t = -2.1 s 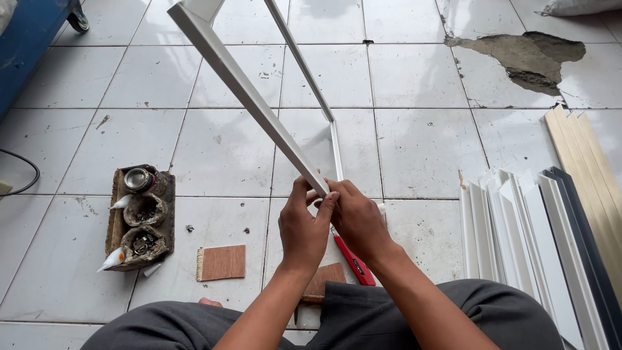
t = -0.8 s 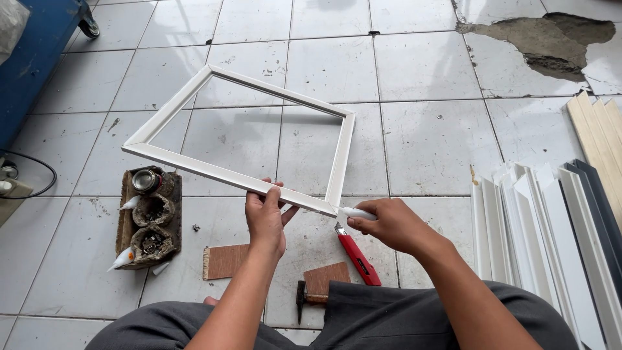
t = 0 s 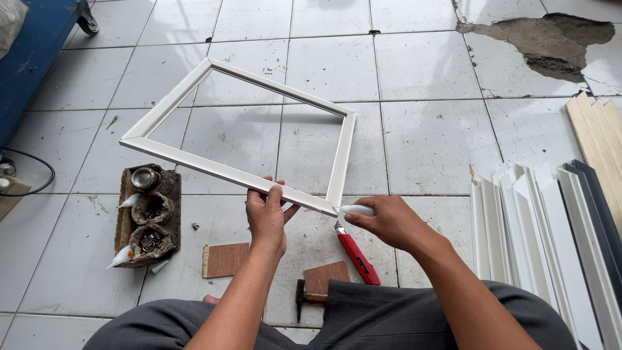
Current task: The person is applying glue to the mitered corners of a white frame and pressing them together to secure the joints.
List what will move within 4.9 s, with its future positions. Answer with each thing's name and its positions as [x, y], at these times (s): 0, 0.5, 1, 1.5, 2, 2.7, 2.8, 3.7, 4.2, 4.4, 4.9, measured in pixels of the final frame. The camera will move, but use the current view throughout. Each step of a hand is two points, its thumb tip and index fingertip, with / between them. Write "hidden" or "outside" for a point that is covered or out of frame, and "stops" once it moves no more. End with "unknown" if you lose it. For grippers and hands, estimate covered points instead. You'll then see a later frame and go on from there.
white picture frame: [255, 132] [254, 131] [256, 136] [260, 143] [258, 145] [255, 151] [259, 149] [234, 102] [431, 81] [361, 133] [310, 143]
small white glue bottle: [360, 210] [358, 210] [361, 210] [359, 204] [399, 179] [412, 204] [415, 208] [423, 206] [423, 206] [423, 206] [428, 199]
left hand: [280, 189]/[269, 179] [279, 189]/[268, 179] [278, 189]/[267, 180] [279, 190]/[269, 182] [278, 189]/[268, 182] [279, 192]/[271, 186] [282, 192]/[274, 184] [287, 187]/[277, 174] [293, 181]/[283, 182] [296, 182]/[309, 186] [281, 185]/[287, 190]
right hand: [350, 219]/[352, 215] [350, 219]/[351, 216] [352, 218]/[354, 217] [347, 212]/[351, 209] [394, 177]/[389, 180] [399, 205]/[413, 199] [372, 199]/[377, 213] [358, 197]/[353, 223] [366, 188]/[353, 190] [375, 181]/[353, 186] [406, 173]/[410, 178]

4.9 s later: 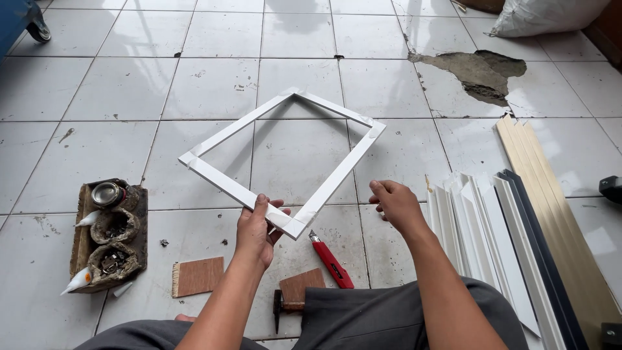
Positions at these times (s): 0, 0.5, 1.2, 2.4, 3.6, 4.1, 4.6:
white picture frame: [287, 156] [279, 156] [275, 166] [262, 184] [273, 159] stops
small white glue bottle: [393, 206] [395, 202] [385, 219] [381, 225] stops
red utility knife: [331, 262] [331, 262] [331, 262] [352, 263] [361, 284] stops
small plywood piece: [301, 286] [301, 286] [301, 286] [301, 286] [301, 286] [294, 291] [298, 267]
left hand: [259, 195]/[264, 201] [257, 200]/[266, 203] [254, 208]/[268, 211] [260, 223]/[257, 216] [262, 205]/[261, 202] [259, 206]/[259, 205] [253, 206]/[253, 203]
right hand: [373, 183]/[376, 188] [389, 211]/[402, 205] [381, 229]/[388, 219] [369, 274]/[376, 249] [304, 302]/[298, 268] [302, 281]/[297, 253] [299, 274]/[301, 259]

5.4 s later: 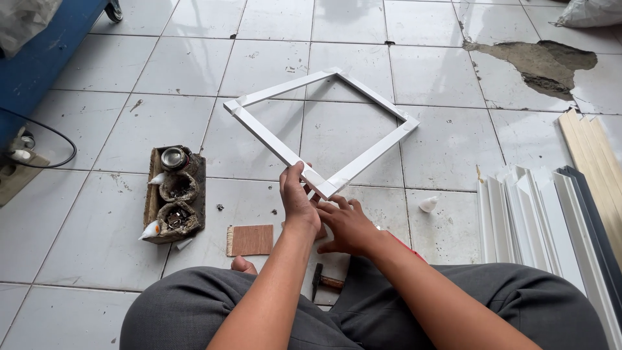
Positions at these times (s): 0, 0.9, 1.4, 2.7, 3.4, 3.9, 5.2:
white picture frame: [324, 126] [322, 125] [328, 126] [304, 68] [336, 74] [361, 94] [335, 90]
small plywood piece: [324, 229] [342, 206] [351, 207] stops
left hand: [301, 160]/[296, 161] [303, 162]/[300, 162] [313, 177]/[305, 173] [322, 147]/[323, 143] [329, 151]/[334, 148] [358, 178]/[352, 174] [337, 165]/[329, 162]
right hand: [319, 248]/[312, 213] [355, 218]/[351, 207] [365, 189]/[367, 187] [413, 162]/[404, 163] [404, 163]/[387, 167] [403, 166]/[399, 160] [381, 178]/[363, 196]

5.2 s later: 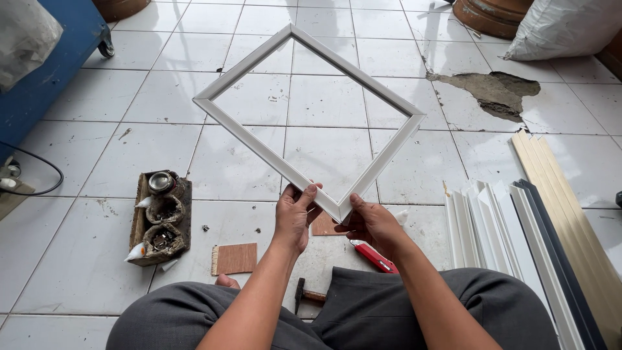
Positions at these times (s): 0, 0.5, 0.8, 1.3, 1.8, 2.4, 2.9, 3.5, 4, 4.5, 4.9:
white picture frame: [311, 119] [298, 112] [287, 115] [296, 110] [329, 125] [335, 119] [321, 131] [322, 106] [323, 94] [331, 107] [319, 98]
left hand: [315, 184]/[309, 182] [311, 182]/[305, 180] [305, 181]/[299, 179] [309, 180]/[303, 178] [311, 183]/[309, 180] [341, 193]/[345, 197] [315, 188]/[316, 191] [299, 181]/[299, 177] [306, 172]/[303, 165] [311, 179]/[308, 174] [302, 175]/[300, 169]
right hand: [356, 195]/[342, 213] [342, 209]/[339, 211] [342, 214]/[338, 213] [366, 208]/[355, 190] [390, 180]/[386, 178] [380, 180]/[375, 173] [386, 186]/[393, 194] [373, 199]/[372, 208] [359, 195]/[345, 208] [380, 182]/[376, 173] [368, 184]/[354, 193]

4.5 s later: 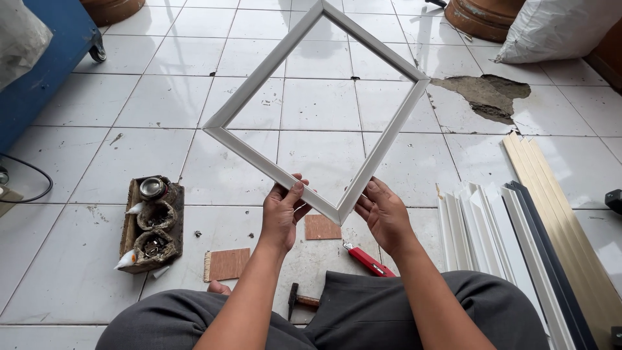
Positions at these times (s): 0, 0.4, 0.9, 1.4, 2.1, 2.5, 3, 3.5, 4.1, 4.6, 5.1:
white picture frame: [320, 109] [308, 100] [312, 104] [349, 124] [315, 125] [279, 129] [288, 121] [280, 108] [286, 107] [292, 107] [276, 111]
left hand: [300, 182]/[298, 177] [291, 178]/[289, 173] [294, 179]/[292, 173] [269, 168]/[291, 166] [250, 171]/[263, 171] [321, 192]/[317, 188] [304, 181]/[302, 178] [302, 183]/[300, 179] [305, 184]/[303, 178] [306, 186]/[304, 179] [301, 183]/[300, 178]
right hand: [371, 185]/[367, 175] [359, 187]/[345, 195] [348, 194]/[332, 226] [388, 184]/[392, 176] [404, 174]/[398, 174] [354, 188]/[350, 186] [356, 188]/[344, 189] [346, 201]/[340, 201] [354, 193]/[345, 204] [358, 193]/[343, 208] [368, 186]/[359, 177]

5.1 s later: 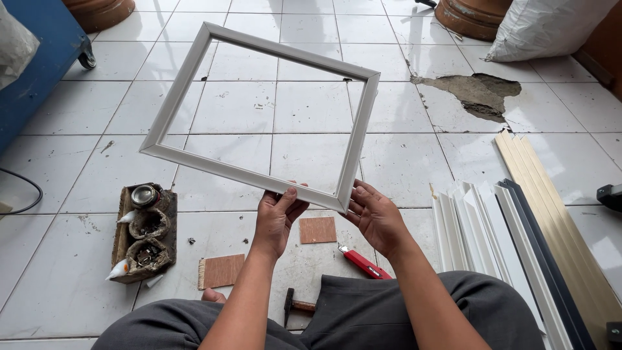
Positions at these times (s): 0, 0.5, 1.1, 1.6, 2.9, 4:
white picture frame: [266, 116] [308, 146] [305, 141] [297, 133] [299, 134] [280, 137]
left hand: [293, 188]/[292, 183] [266, 190]/[272, 191] [319, 201]/[320, 201] [289, 194]/[292, 190] [273, 187]/[277, 184] [270, 185]/[275, 184]
right hand: [361, 190]/[352, 181] [395, 179]/[387, 176] [358, 193]/[355, 191] [395, 195]/[406, 203] [354, 202]/[353, 233] [369, 211]/[362, 196]

